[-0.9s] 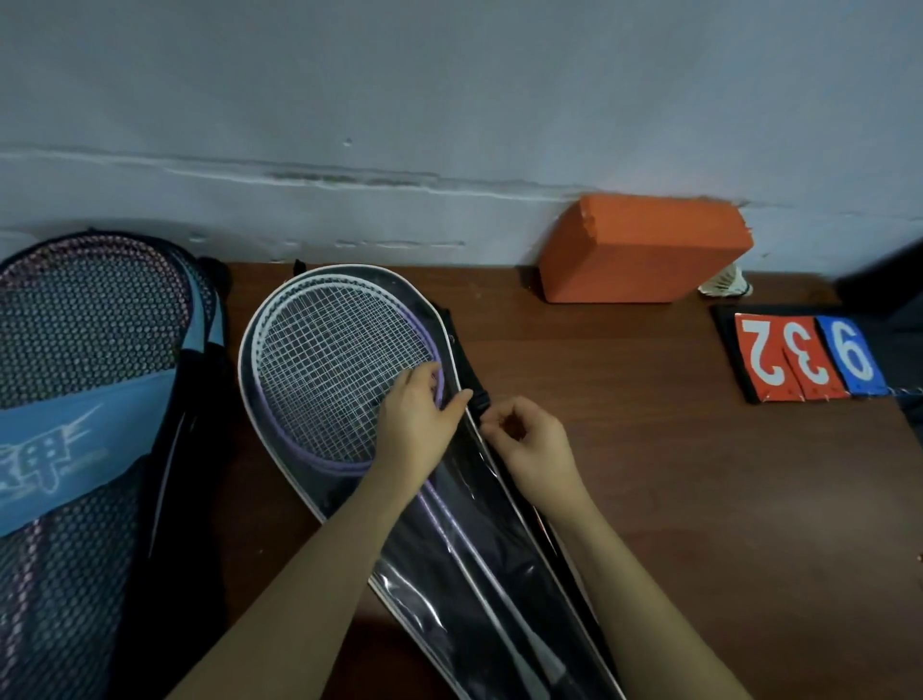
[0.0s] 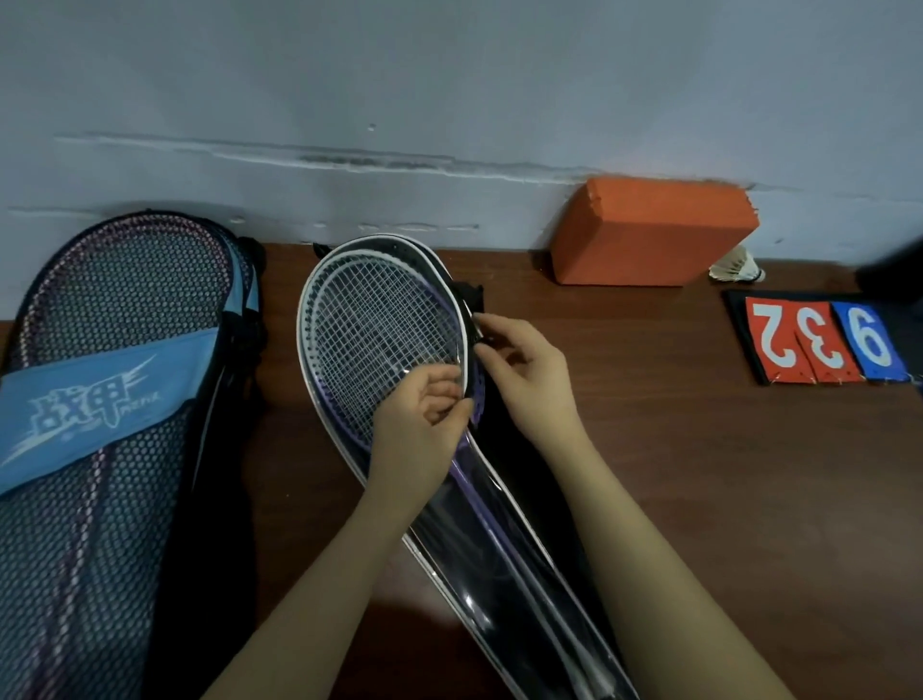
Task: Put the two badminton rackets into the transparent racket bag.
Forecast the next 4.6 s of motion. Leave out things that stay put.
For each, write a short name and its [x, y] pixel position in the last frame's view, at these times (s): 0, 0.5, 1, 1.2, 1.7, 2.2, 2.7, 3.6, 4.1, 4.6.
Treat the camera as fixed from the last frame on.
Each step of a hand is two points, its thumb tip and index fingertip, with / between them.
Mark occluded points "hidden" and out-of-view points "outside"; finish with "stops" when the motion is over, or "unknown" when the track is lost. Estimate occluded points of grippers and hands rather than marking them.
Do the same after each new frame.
transparent racket bag with two rackets: [469, 491] [469, 521] [465, 570] [460, 575] [474, 590] [512, 602] [502, 540] [507, 509] [566, 554] [587, 562]
left hand: [471, 399]/[465, 371] [466, 405]/[445, 354] [463, 395]/[460, 387] [460, 396]/[455, 389] [444, 416]/[447, 403] [527, 475]/[522, 470] [501, 409]/[504, 405] [560, 425]/[559, 425] [674, 532]/[668, 534] [677, 510]/[674, 506]
right hand: [481, 350]/[474, 318] [491, 367]/[479, 365] [492, 402]/[478, 403] [502, 422]/[501, 430] [546, 497]/[551, 504] [574, 505]/[560, 508] [645, 513]/[643, 520] [702, 524]/[702, 527] [738, 566]/[721, 566] [837, 612]/[841, 627]

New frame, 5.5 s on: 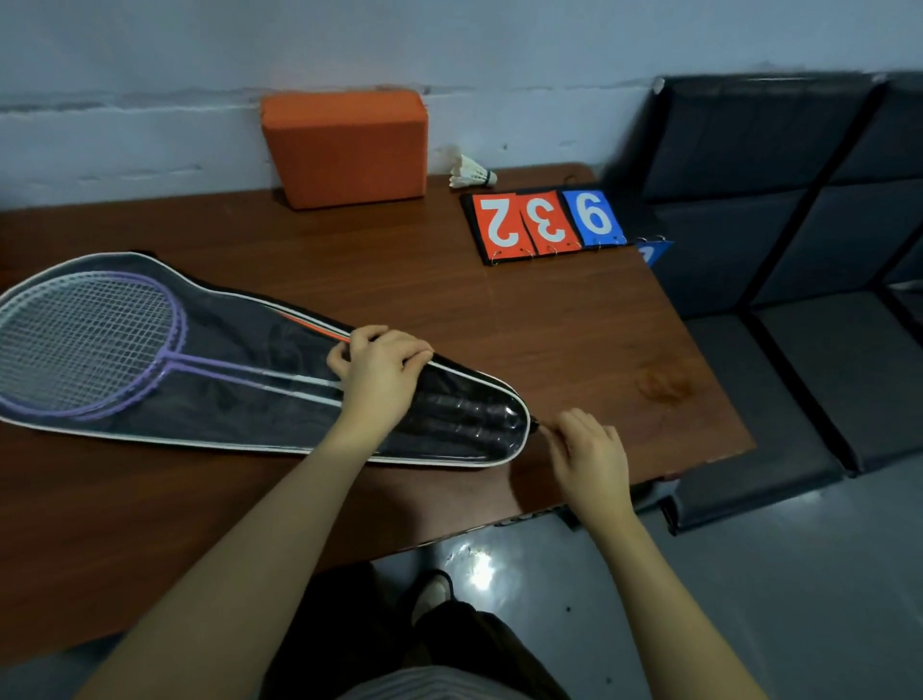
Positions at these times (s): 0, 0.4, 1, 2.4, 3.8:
transparent racket bag with two rackets: [238, 372] [241, 377] [233, 380] [90, 426] outside
left hand: [426, 343]/[434, 348] [421, 370]/[426, 364] [298, 432]/[261, 389] [61, 458]/[33, 403] outside
right hand: [551, 426]/[555, 442] [506, 410]/[506, 394] [388, 391]/[386, 372] [171, 409]/[173, 382] outside

